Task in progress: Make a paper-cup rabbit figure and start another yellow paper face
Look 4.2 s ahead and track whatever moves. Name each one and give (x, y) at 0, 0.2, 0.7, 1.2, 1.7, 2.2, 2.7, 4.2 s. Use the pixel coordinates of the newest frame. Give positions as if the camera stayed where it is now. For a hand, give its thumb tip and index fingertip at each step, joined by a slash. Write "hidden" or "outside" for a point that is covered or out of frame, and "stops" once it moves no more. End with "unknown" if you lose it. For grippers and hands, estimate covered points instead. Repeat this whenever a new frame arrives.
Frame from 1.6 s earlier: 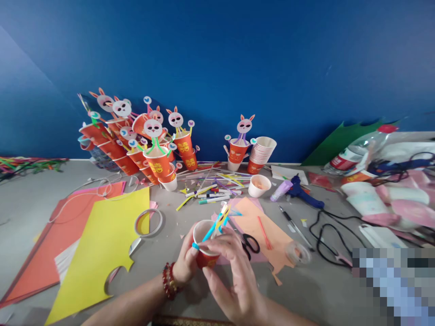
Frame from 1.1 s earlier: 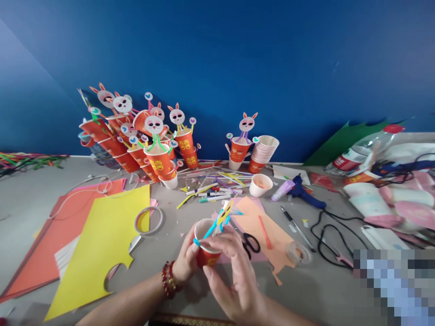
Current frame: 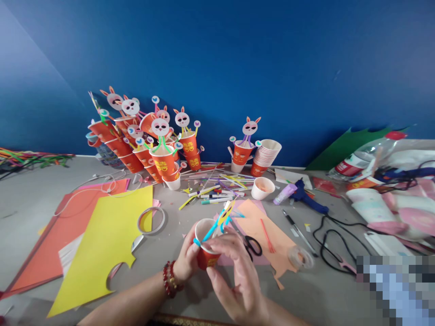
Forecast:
left hand: (197, 240)/(210, 228) (196, 242)/(210, 229) (197, 241)/(211, 229) (199, 237)/(210, 223) (200, 232)/(213, 224) (197, 225)/(214, 232) (192, 221)/(219, 236) (193, 221)/(216, 231)
right hand: (216, 267)/(212, 248) (216, 268)/(212, 251) (216, 268)/(213, 251) (216, 264)/(213, 247) (216, 264)/(211, 245) (221, 257)/(219, 237) (213, 245)/(219, 213) (211, 244)/(215, 212)

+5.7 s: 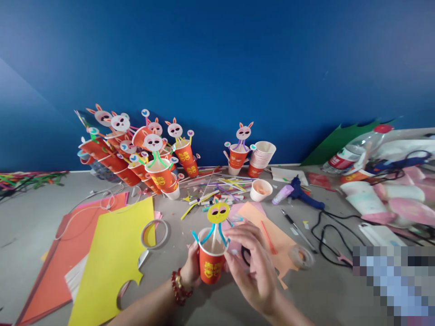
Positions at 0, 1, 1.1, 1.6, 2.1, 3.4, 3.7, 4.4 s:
left hand: (199, 238)/(219, 240) (201, 246)/(213, 248) stops
right hand: (233, 254)/(227, 243) (215, 267)/(205, 255) (215, 267)/(206, 256) (215, 267)/(211, 262) (216, 266)/(209, 253) (214, 256)/(220, 224) (215, 257)/(221, 222) (214, 260)/(220, 226)

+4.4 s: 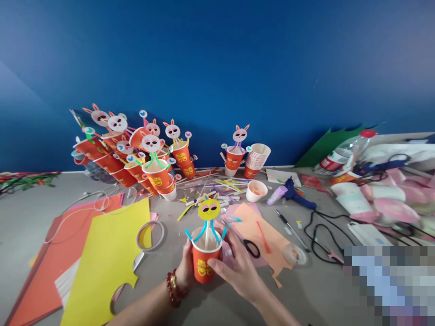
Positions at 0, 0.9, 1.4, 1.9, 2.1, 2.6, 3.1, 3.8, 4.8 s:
red paper cup with yellow rabbit face and blue arms: (206, 257) (207, 258) (210, 269) (201, 254) (202, 256) (210, 253) (213, 253) (211, 256) (212, 263)
bunch of blue straw offcuts: (235, 219) (233, 215) (202, 222) (171, 229) stops
left hand: (190, 235)/(215, 242) (192, 235)/(220, 252) (194, 245)/(226, 262) (185, 232)/(214, 248) (188, 233)/(214, 243) (197, 232)/(215, 232) (200, 232)/(218, 234) (198, 229)/(222, 249) (195, 246)/(221, 247)
right hand: (211, 260)/(217, 225) (236, 219)/(240, 224) unknown

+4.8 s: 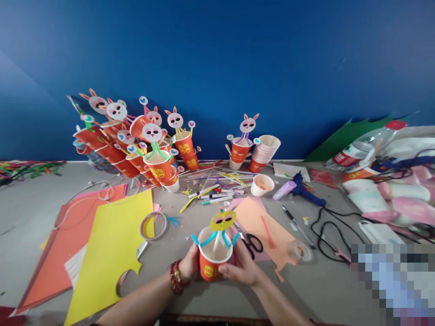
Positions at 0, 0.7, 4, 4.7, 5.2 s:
red paper cup with yellow rabbit face and blue arms: (213, 257) (218, 265) (208, 258) (214, 251) (218, 245)
left hand: (197, 239)/(224, 241) (197, 266)/(214, 244) unknown
right hand: (221, 271)/(212, 227) (215, 305)/(209, 233) (223, 275)/(219, 264) (218, 252)/(223, 221) (223, 243)/(226, 216)

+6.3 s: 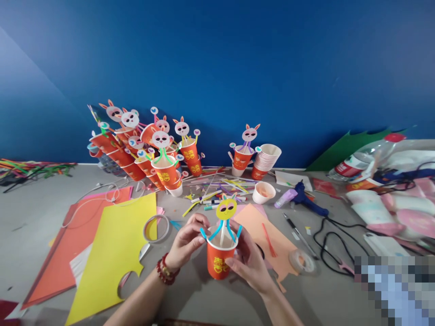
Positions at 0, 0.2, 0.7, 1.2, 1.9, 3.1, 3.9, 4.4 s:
red paper cup with yellow rabbit face and blue arms: (220, 254) (221, 257) (221, 260) (222, 261) (223, 249) (209, 234) stops
left hand: (203, 238)/(209, 235) (204, 244)/(209, 242) (204, 249)/(207, 247) (204, 252)/(207, 246) (220, 260)/(219, 219) (204, 233)/(198, 208) (202, 232)/(193, 208) (207, 236)/(198, 209)
right hand: (227, 257)/(229, 223) (228, 264)/(230, 224) (229, 270)/(232, 223) (230, 272)/(231, 222) (225, 253)/(232, 221) (205, 259)/(202, 264) stops

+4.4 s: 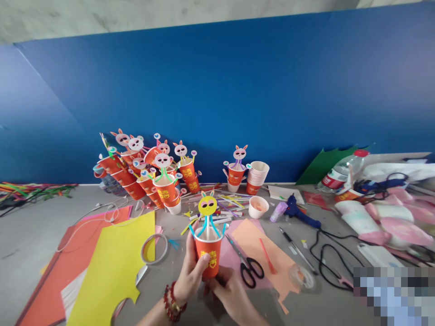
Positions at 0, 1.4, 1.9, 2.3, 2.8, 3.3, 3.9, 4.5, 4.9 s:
red paper cup with yellow rabbit face and blue arms: (208, 251) (218, 249) (210, 242) (121, 206) (127, 202) (131, 201) (136, 200) stops
left hand: (205, 251)/(196, 225) (215, 264)/(211, 232) (209, 256)/(205, 227) (128, 216)/(119, 204) (128, 205)/(126, 198) (132, 207)/(129, 199) (135, 207)/(131, 198) (125, 210)/(119, 203) (140, 219)/(140, 215)
right hand: (203, 273)/(201, 285) (219, 265)/(219, 249) (220, 264)/(220, 247) (220, 264)/(219, 249) (218, 264)/(215, 253) stops

